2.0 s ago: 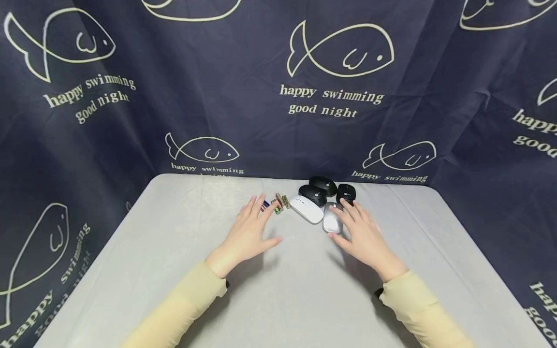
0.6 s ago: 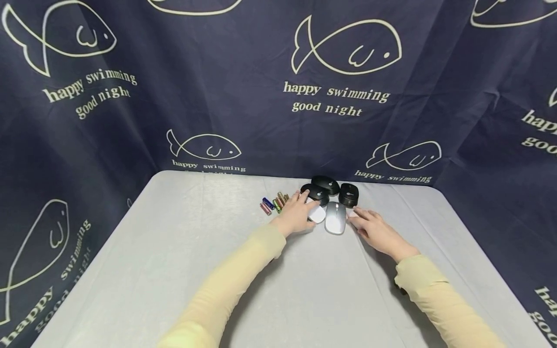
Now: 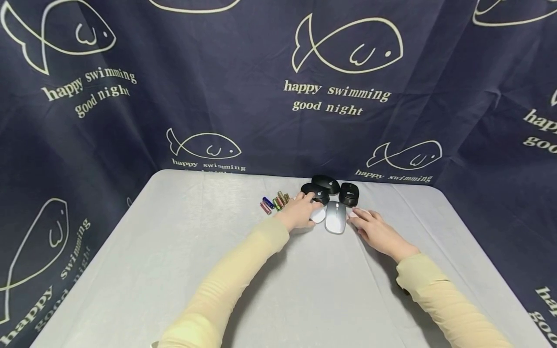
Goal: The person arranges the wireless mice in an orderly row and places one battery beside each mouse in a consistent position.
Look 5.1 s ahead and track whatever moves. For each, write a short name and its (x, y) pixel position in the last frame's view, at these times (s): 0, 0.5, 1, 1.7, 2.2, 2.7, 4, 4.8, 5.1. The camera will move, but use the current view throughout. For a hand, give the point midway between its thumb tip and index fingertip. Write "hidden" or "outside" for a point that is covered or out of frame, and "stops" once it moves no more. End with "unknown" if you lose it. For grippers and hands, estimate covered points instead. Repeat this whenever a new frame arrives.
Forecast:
white wireless mouse: (313, 211) (313, 213) (312, 214) (305, 208) (293, 204) (272, 209) (239, 227) stops
left hand: (325, 216) (318, 213) (320, 215) (313, 208) (300, 206) (279, 211) (245, 233) (244, 237) (243, 239)

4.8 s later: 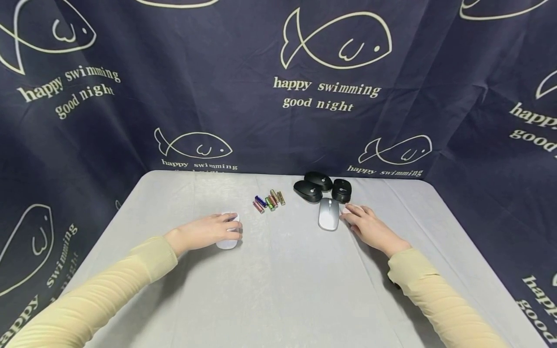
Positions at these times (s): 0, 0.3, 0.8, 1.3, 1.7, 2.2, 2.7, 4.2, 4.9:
white wireless mouse: (228, 231) (228, 231) (229, 232) (229, 232) (236, 231) (244, 234) stops
left hand: (236, 237) (235, 239) (242, 237) (240, 244) (246, 243) (255, 245) stops

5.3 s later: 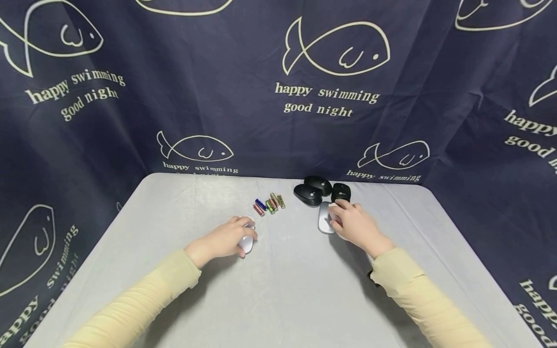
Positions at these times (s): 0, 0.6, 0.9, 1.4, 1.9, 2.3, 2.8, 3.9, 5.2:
pink wireless mouse: (340, 217) (329, 222) (320, 223) (308, 228) (293, 233) (284, 234) stops
right hand: (336, 215) (318, 217) (309, 220) (299, 223) (287, 228) (278, 227) (276, 228) (277, 233) (276, 233)

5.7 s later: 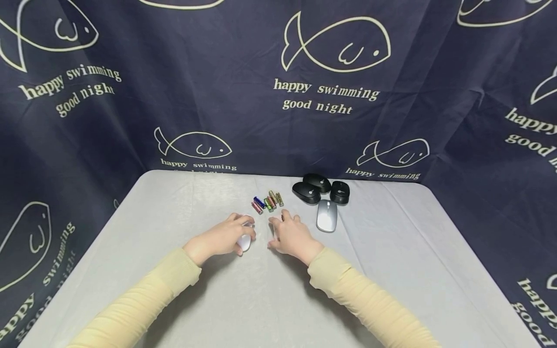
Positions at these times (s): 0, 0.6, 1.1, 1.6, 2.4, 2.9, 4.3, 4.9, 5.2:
right hand: (274, 232) (283, 220) (296, 214) (311, 217) (318, 212) stops

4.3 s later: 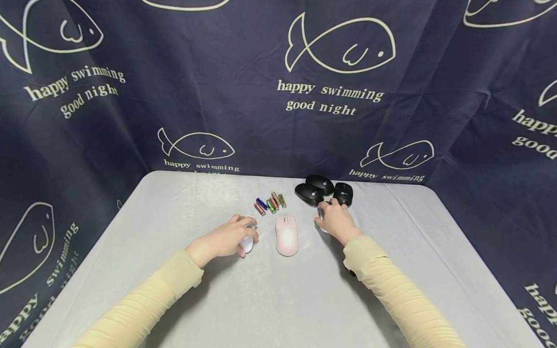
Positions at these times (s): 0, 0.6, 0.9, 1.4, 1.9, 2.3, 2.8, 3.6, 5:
silver wireless mouse: (328, 216) (328, 214) (329, 216) (327, 221) (327, 228) (329, 232) stops
right hand: (323, 212) (322, 212) (322, 213) (320, 218) (319, 225) (322, 229) (324, 230) (323, 233) (325, 223)

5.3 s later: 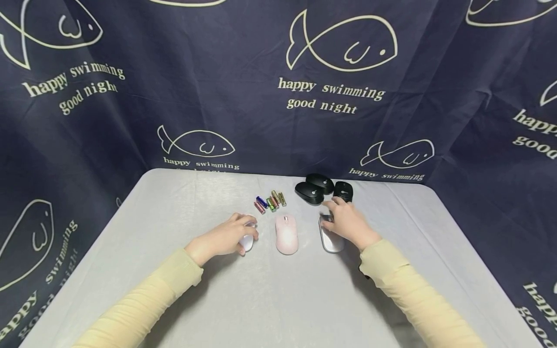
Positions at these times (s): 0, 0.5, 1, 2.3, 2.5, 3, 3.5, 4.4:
right hand: (329, 213) (335, 202) (339, 195) (339, 189) stops

